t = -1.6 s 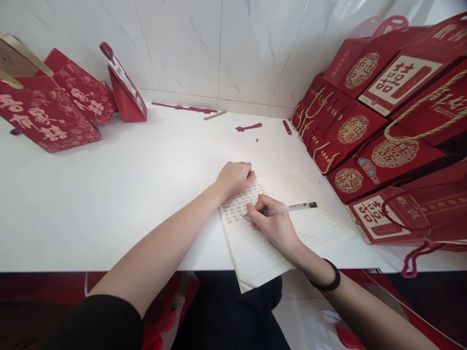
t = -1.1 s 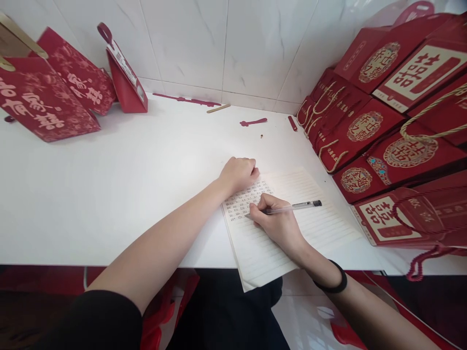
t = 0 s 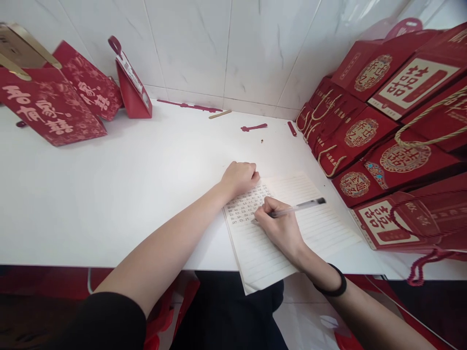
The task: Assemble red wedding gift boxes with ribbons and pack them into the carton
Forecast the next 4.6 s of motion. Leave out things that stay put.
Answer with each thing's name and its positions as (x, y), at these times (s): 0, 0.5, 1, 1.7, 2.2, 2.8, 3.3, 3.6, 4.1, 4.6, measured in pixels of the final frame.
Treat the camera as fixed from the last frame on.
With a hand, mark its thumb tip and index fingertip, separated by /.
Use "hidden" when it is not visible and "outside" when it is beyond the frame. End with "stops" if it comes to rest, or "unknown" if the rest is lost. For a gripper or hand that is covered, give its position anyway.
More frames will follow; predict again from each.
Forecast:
clear pen with black cap: (293, 208) (309, 179) (280, 174) (270, 178) (256, 180) (292, 168) (270, 170) (267, 175) stops
red floral gift box with gold loop: (50, 109) (50, 109) (50, 109) (72, 113) (134, 128) (241, 154) (241, 177) (237, 179) stops
left hand: (255, 174)/(252, 181) (245, 160)/(243, 172) (127, 136)/(104, 127) (79, 135)/(26, 124) unknown
right hand: (260, 210)/(277, 219) (272, 158)/(266, 173) (259, 158)/(256, 174) (251, 163)/(250, 179) (245, 164)/(249, 175) (289, 140)/(283, 143) (256, 147)/(258, 146) (253, 151)/(256, 155) (255, 149)/(261, 153) (254, 148)/(263, 151)

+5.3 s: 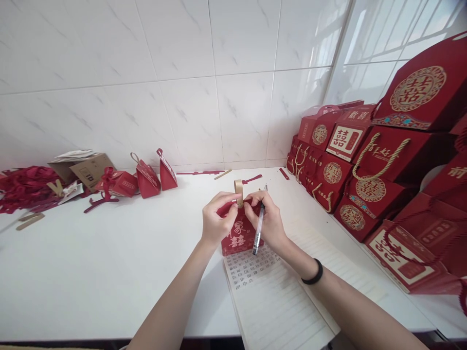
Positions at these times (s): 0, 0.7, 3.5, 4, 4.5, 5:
clear pen with black cap: (260, 222) (289, 207) hidden (268, 230) (265, 224) (283, 216)
red floral gift box with gold loop: (239, 231) (253, 208) outside hidden hidden hidden
left hand: (235, 205)/(243, 199) (240, 212)/(239, 204) outside unknown
right hand: (247, 203)/(254, 207) (273, 189)/(269, 189) unknown

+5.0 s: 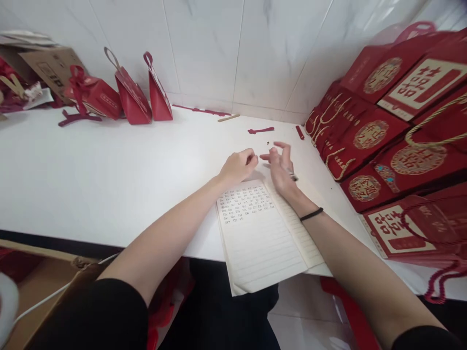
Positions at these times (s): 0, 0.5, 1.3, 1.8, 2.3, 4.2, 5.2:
clear pen with black cap: (287, 172) (291, 199) (293, 202) (291, 202) (292, 202) (305, 173) (298, 181)
red floral gift box with gold loop: (134, 99) (134, 99) (134, 99) (134, 99) (134, 99) hidden (155, 132)
left hand: (256, 159)/(253, 168) (267, 179)/(263, 175) (269, 191)/(268, 176) stops
right hand: (272, 147)/(270, 149) (251, 198)/(263, 208) (253, 206)/(267, 216) (255, 206)/(268, 216) (256, 206)/(271, 215) (277, 169)/(285, 181) (284, 160)/(274, 167)

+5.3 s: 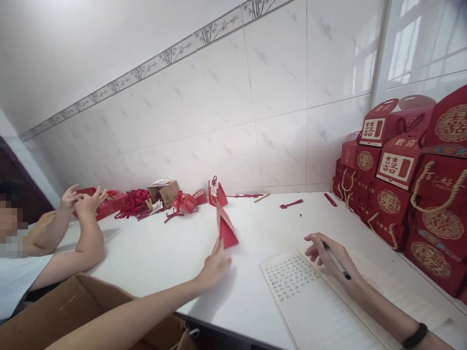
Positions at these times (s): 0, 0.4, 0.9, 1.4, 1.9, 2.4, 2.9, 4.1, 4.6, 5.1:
clear pen with black cap: (335, 259) (258, 274) (229, 281) (249, 293) (235, 313) (234, 312) (235, 311) (236, 313) (240, 323) (244, 323)
red floral gift box with gold loop: (226, 229) (223, 300) (193, 334) outside outside outside outside outside outside (104, 286)
left hand: (230, 259)/(225, 237) (223, 287)/(227, 272) (210, 264)/(217, 261) (209, 266)/(203, 255) (212, 271)/(215, 272) (208, 280)/(222, 263) (208, 279)/(223, 261) (210, 285)/(218, 257) (200, 313)/(206, 284) (89, 282)/(102, 278)
right hand: (307, 236)/(303, 242) (238, 255)/(243, 255) (224, 255)/(228, 244) (216, 280)/(216, 285) (225, 277)/(223, 274) (224, 279)/(224, 276) (224, 276)/(223, 278) (224, 278)/(224, 280) (227, 278)/(231, 261) (234, 300)/(233, 286)

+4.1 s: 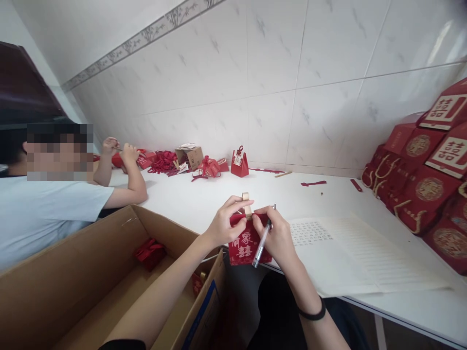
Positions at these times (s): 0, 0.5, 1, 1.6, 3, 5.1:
clear pen with black cap: (263, 239) (266, 245) (258, 255) (262, 260) (263, 259) (430, 283)
red floral gift box with gold loop: (247, 242) (246, 237) (169, 205) (158, 227) (166, 289) hidden
open lined notebook: (350, 253) (350, 253) (350, 253) (350, 253) (350, 253) (381, 272)
left hand: (244, 220)/(254, 200) (234, 236)/(237, 221) (151, 203)/(157, 203) (137, 222)/(144, 228) (153, 290)/(161, 283) (216, 214)/(210, 215)
right hand: (256, 217)/(255, 218) (259, 216)/(261, 208) (252, 240)/(251, 232) (253, 246)/(253, 236) (252, 244)/(255, 238) (374, 245)/(370, 252)

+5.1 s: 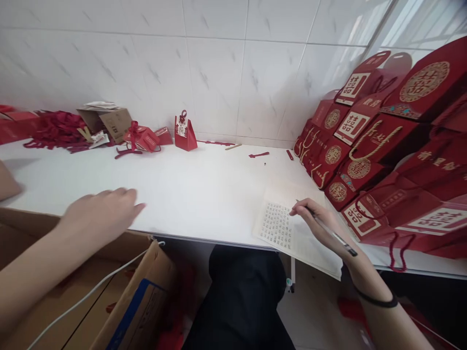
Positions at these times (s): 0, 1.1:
clear pen with black cap: (327, 228) (277, 191)
open lined notebook: (301, 231) (270, 222)
left hand: (144, 203)/(135, 206) (252, 187)/(251, 186)
right hand: (297, 208)/(294, 213) (248, 189)/(255, 198)

